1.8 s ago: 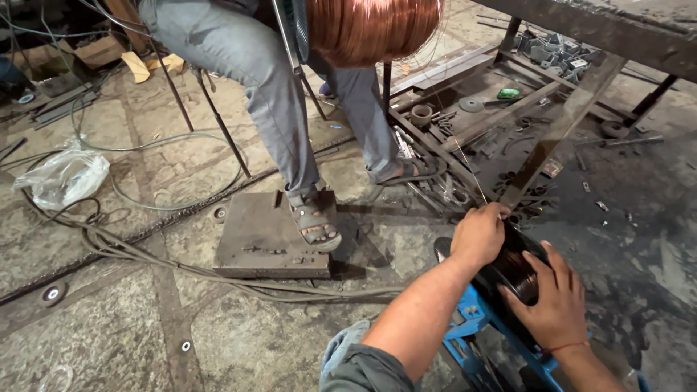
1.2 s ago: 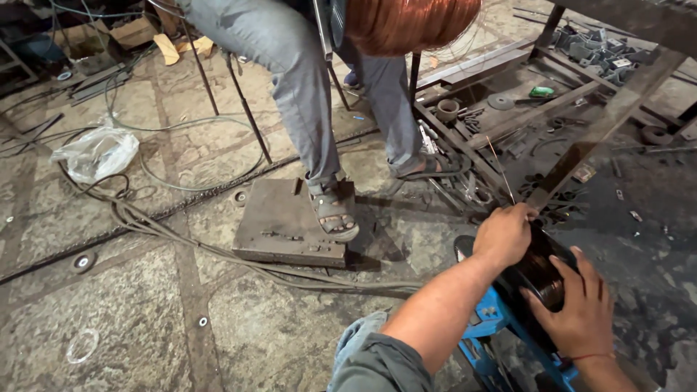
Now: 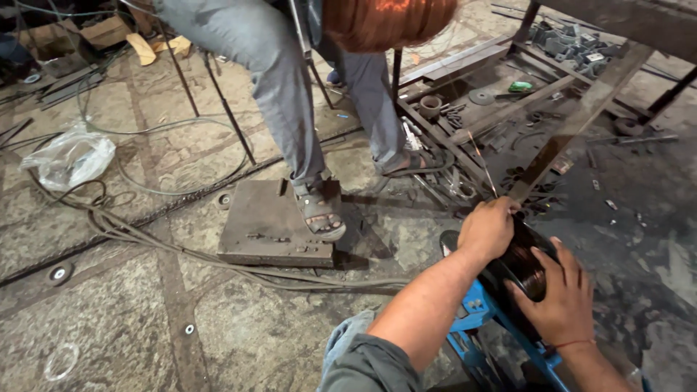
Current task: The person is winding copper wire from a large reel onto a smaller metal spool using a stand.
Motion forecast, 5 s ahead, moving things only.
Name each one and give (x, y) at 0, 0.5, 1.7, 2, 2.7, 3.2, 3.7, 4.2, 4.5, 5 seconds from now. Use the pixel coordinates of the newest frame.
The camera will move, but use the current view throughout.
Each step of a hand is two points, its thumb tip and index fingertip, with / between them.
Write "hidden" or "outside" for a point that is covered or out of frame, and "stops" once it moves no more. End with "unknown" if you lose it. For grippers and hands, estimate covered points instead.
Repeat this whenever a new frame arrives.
small black spool: (521, 265) (516, 263) (518, 260) (517, 259) (515, 258) (510, 255) stops
left hand: (509, 215)/(515, 207) (507, 215)/(515, 207) (507, 212)/(514, 207) (506, 213)/(514, 207) (505, 210)/(510, 204) (496, 200)/(507, 195) (500, 201)/(508, 195) (499, 199)/(507, 195) (499, 199)/(507, 195) (497, 197)/(503, 189)

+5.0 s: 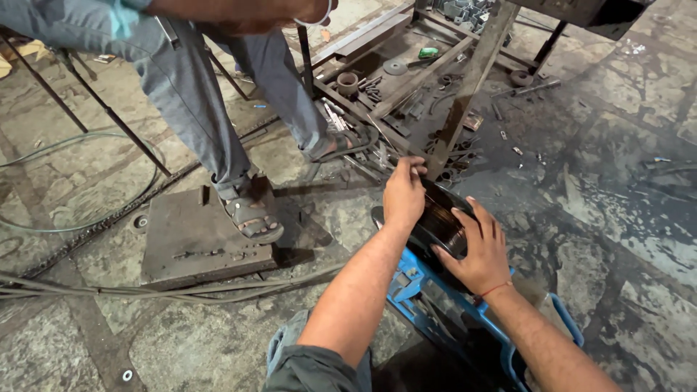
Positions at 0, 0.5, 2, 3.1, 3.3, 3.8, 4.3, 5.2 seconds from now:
thin copper wire strand: (407, 159) (393, 163) stops
left hand: (414, 169)/(418, 160) (402, 167)/(394, 146) (407, 162)/(405, 154) stops
right hand: (437, 250)/(457, 211) (438, 250)/(473, 201) (435, 250)/(462, 206) stops

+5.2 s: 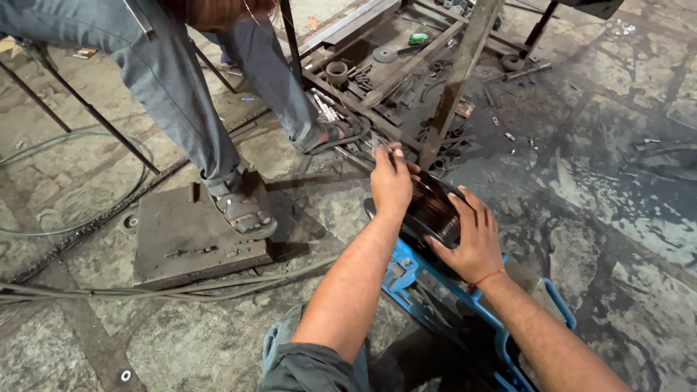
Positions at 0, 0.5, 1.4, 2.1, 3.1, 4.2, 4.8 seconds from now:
thin copper wire strand: (389, 152) (390, 152) (393, 147) (391, 145) (401, 153) (416, 165) (431, 171)
left hand: (399, 150)/(399, 146) (400, 150)/(399, 147) (401, 150)/(402, 153) (401, 150)/(403, 152) (414, 164)/(414, 159) (408, 159)/(402, 137) (412, 177)/(418, 169)
right hand: (429, 238)/(453, 195) (430, 239)/(454, 195) (430, 239)/(453, 195) (430, 239)/(453, 196) (430, 239)/(455, 192) (423, 181)/(425, 174) (435, 188)/(440, 181)

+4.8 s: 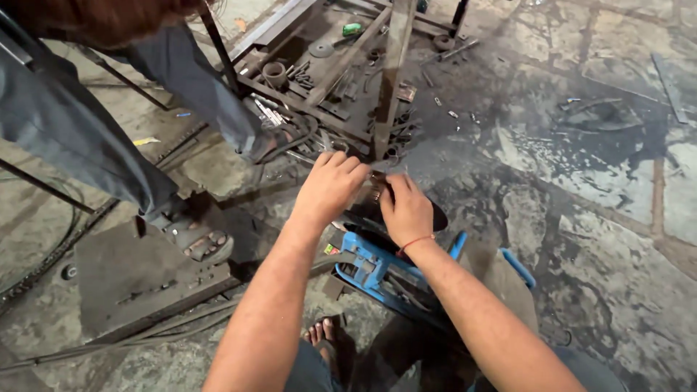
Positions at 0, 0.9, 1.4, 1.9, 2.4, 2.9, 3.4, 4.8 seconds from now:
thin copper wire strand: (377, 173) (362, 134) (362, 119) (357, 121) (362, 127) (356, 129) (371, 120) (383, 159)
left hand: (359, 182)/(363, 173) (345, 136)/(347, 130) (348, 127)/(348, 117) (356, 141)/(359, 130) (351, 141)/(360, 133) (358, 146)/(363, 133) (348, 129)/(358, 115) (365, 166)/(372, 159)
right hand: (384, 189)/(387, 181) (370, 148)/(369, 142) (379, 131)/(373, 129) (381, 113)/(363, 121) (378, 122)/(362, 144) (376, 129)/(359, 119) (375, 143)/(381, 121) (396, 170)/(391, 166)

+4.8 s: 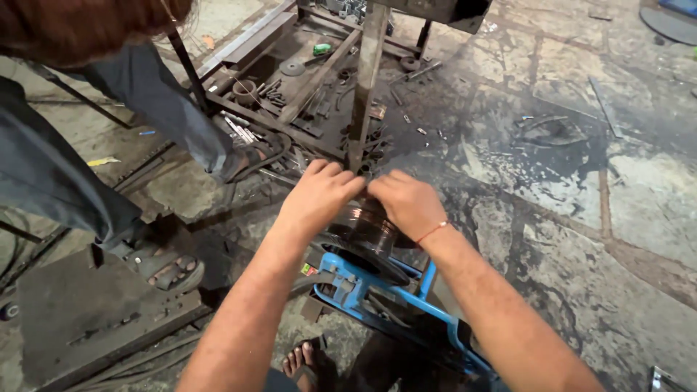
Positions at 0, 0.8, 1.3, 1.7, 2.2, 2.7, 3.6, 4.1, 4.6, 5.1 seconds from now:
thin copper wire strand: (366, 186) (356, 184) (356, 144) (357, 188) (361, 135) (347, 175) (347, 176) (343, 150) (354, 172) (343, 154)
left hand: (347, 193)/(354, 186) (336, 187)/(345, 179) (354, 151)/(352, 148) (337, 204)/(345, 190) (354, 148)/(353, 141) (328, 185)/(341, 178) (335, 185)/(343, 178) (334, 151)/(334, 147) (327, 186)/(343, 176) (332, 169)/(336, 155)
right hand: (379, 196)/(374, 193) (370, 195)/(364, 193) (360, 149)/(366, 146) (377, 194)/(365, 193) (363, 143)/(368, 141) (357, 176)/(354, 179) (357, 174)/(355, 179) (351, 163)/(349, 154) (368, 181)/(362, 175) (360, 163)/(353, 155)

